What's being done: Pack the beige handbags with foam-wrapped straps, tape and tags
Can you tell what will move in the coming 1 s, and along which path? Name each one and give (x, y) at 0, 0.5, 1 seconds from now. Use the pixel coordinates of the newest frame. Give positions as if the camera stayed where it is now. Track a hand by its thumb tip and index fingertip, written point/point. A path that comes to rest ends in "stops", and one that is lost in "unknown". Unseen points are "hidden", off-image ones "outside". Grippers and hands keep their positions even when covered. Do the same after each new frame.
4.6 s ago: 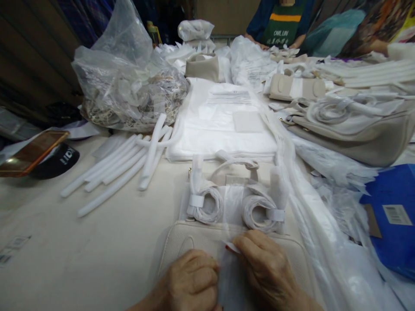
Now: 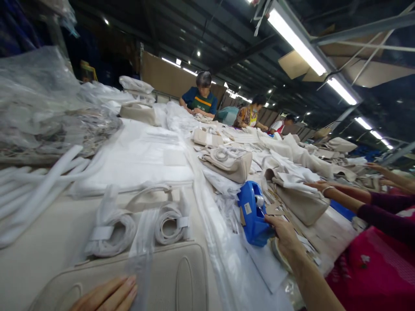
piece of clear tape: hidden (271, 238) (156, 276)
right hand: (266, 210)/(267, 219) (269, 245)/(270, 252) (167, 275)/(170, 296)

